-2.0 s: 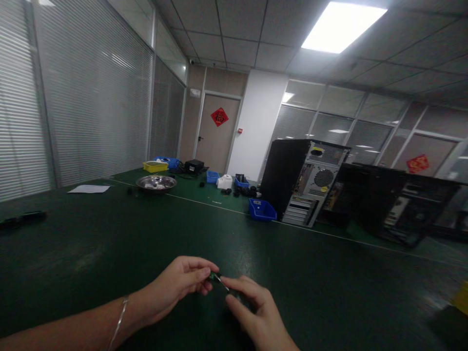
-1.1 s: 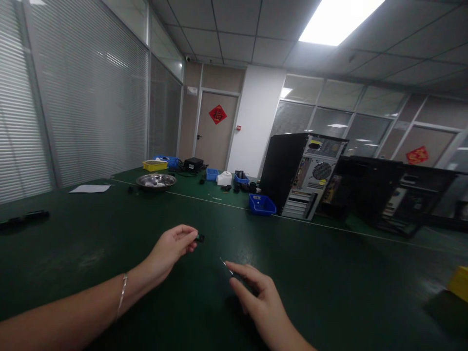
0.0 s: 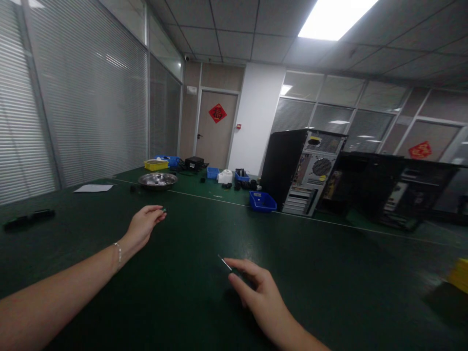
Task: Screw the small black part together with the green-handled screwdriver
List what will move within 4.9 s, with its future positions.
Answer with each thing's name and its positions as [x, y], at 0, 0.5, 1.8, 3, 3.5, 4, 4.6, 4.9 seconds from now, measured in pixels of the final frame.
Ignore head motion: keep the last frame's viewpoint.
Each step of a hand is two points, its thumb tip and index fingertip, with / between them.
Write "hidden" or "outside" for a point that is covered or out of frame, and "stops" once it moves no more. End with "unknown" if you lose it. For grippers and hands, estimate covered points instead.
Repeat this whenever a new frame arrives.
small black plastic part: [163, 211] [217, 259] [214, 265] [214, 261] [204, 251] [213, 251] [218, 278] [219, 281]
tiny green circuit board: hidden [216, 261] [212, 266] [211, 261] [211, 257] [211, 252] [219, 283] [217, 273]
left hand: [163, 212]/[163, 207] [218, 260]/[217, 251] [213, 266]/[218, 259] [212, 261]/[215, 253] [206, 256]/[207, 246] [212, 254]/[217, 254] [223, 274]/[225, 282] [231, 290]/[232, 288]
right hand: [230, 274]/[223, 261] [229, 276]/[221, 261] [225, 283]/[217, 267] [225, 283]/[217, 269] [230, 273]/[223, 263] [231, 273]/[225, 263] [225, 287]/[225, 280] [224, 288]/[227, 286]

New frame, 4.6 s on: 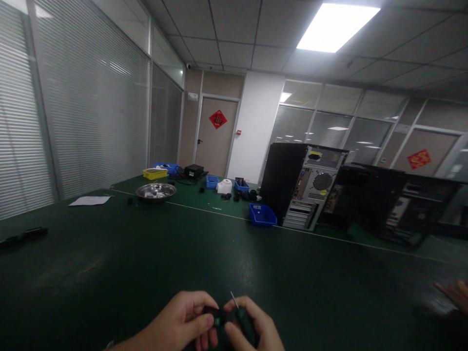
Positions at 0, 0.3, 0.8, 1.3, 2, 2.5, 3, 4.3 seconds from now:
green-handled screwdriver: [242, 316] [237, 316] [238, 317] [239, 301] [236, 307] [238, 311] [235, 310] [232, 308]
small black plastic part: [216, 316] [217, 319] [219, 315] [208, 271] [214, 287] [214, 294] [213, 290] [211, 288]
tiny green circuit board: [217, 322] [215, 310] [212, 292] [210, 277] [213, 289] [213, 295] [213, 293] hidden
left hand: [222, 315]/[224, 321] [229, 333]/[231, 328] [227, 339]/[234, 330] [211, 277]/[216, 270] [215, 289]/[221, 282] [214, 294]/[222, 288] [213, 291]/[215, 286] [213, 294]/[215, 283]
right hand: [223, 326]/[224, 315] [222, 328]/[225, 323] [224, 332]/[230, 323] [236, 311]/[229, 290] [231, 312]/[221, 294] [230, 314]/[220, 300] stops

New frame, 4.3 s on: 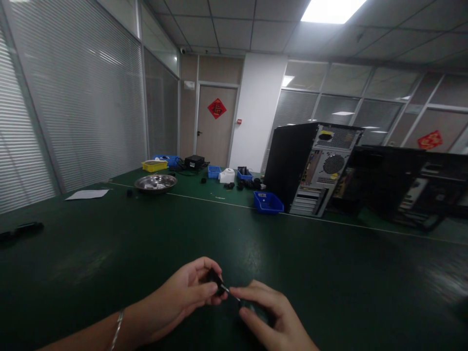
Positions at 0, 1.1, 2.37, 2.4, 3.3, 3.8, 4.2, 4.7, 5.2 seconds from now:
green-handled screwdriver: [241, 304] [247, 303] [250, 291] [250, 292] outside outside [250, 320] [250, 323] [248, 334]
small black plastic part: [216, 283] [221, 280] [210, 328] [210, 328] [218, 306] [221, 301] [227, 324] [227, 325] [233, 335]
tiny green circuit board: hidden [220, 283] outside outside outside outside [233, 332] [233, 331] hidden
left hand: [219, 289]/[221, 276] [222, 289]/[228, 277] [229, 337]/[241, 335] [229, 344]/[243, 339] [219, 339]/[229, 299] [221, 330]/[231, 290] outside/[240, 321] outside/[239, 322] [243, 341]/[242, 327]
right hand: [240, 309]/[227, 293] [241, 306]/[228, 287] [247, 295]/[236, 279] [247, 295]/[236, 279] outside outside [231, 345]/[233, 322] [226, 350]/[231, 329] outside/[227, 331]

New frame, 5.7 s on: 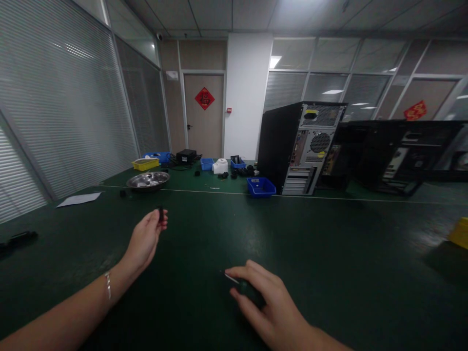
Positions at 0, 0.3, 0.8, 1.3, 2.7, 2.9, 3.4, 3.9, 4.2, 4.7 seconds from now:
small black plastic part: [161, 214] [153, 215] [155, 216] [185, 227] [211, 263] [211, 265] stops
left hand: [161, 215]/[168, 212] [151, 217]/[159, 215] [155, 218]/[161, 215] [183, 224]/[191, 225] [215, 267]/[223, 262] [216, 269]/[224, 265] [216, 267]/[225, 266] [218, 272]/[225, 266] [217, 268]/[224, 262] [217, 267]/[224, 263]
right hand: [237, 296]/[224, 279] [235, 295]/[225, 285] [234, 298]/[224, 290] [236, 285]/[226, 275] [236, 284]/[222, 264] [235, 285]/[221, 266] [233, 284]/[222, 264] [232, 288]/[220, 266] [232, 289]/[220, 269] [232, 294]/[218, 274]

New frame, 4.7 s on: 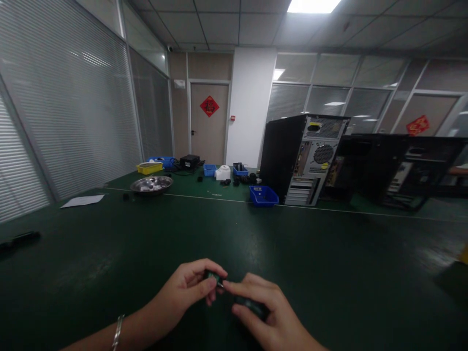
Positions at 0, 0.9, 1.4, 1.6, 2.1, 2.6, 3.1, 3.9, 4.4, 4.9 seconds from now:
green-handled screwdriver: [241, 302] [245, 288] [245, 286] [246, 287] [246, 290] [245, 288] [249, 286] [249, 279] [236, 332] [244, 305]
small black plastic part: [214, 279] [206, 257] [218, 268] [221, 270] [220, 274] [220, 273] [215, 293] [210, 310] [210, 270] [214, 271]
tiny green circuit board: [214, 279] [217, 274] [218, 272] [219, 273] [219, 274] [217, 267] [216, 276] [226, 340] [229, 327] [231, 315]
left hand: [221, 279]/[227, 274] [214, 263]/[215, 258] [222, 279]/[228, 268] [220, 276]/[228, 263] [218, 274]/[230, 266] [221, 271]/[231, 272] [220, 281]/[220, 292] [227, 332]/[223, 319] [212, 258]/[216, 256] [217, 270]/[223, 257]
right hand: [235, 308]/[221, 286] [238, 293]/[229, 273] [241, 290]/[230, 270] [240, 290]/[228, 271] [239, 292]/[225, 274] [239, 292]/[226, 276] [243, 285]/[231, 270] [243, 283]/[234, 263] outside/[224, 341] [237, 312]/[231, 318]

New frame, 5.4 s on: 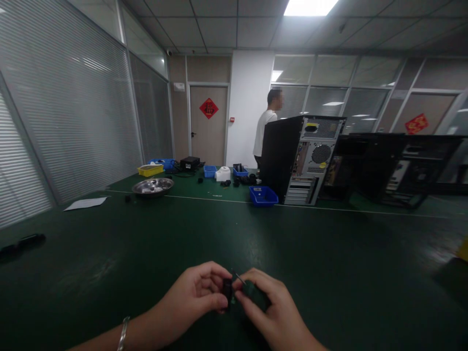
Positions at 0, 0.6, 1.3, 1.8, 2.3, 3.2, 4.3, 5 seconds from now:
green-handled screwdriver: [249, 289] [247, 298] [249, 289] [246, 292] [249, 293] [251, 286] [256, 276] [245, 283]
small black plastic part: [227, 289] [227, 291] [230, 290] [230, 288] [231, 288] [225, 277] [203, 239] [222, 270]
tiny green circuit board: [233, 298] hidden hidden [230, 296] [228, 290] [225, 281] [200, 242] [219, 272]
left hand: [230, 307]/[232, 283] [232, 314]/[232, 282] [235, 320]/[235, 286] [234, 313]/[238, 285] [231, 314]/[234, 278] [227, 291]/[233, 270] [199, 241]/[204, 234] [221, 271]/[227, 263]
right hand: [239, 294]/[234, 297] [233, 301]/[231, 309] [235, 295]/[235, 301] [236, 298]/[233, 299] [239, 297]/[238, 301] [240, 295]/[237, 292] [244, 278]/[242, 280] [240, 285]/[233, 279]

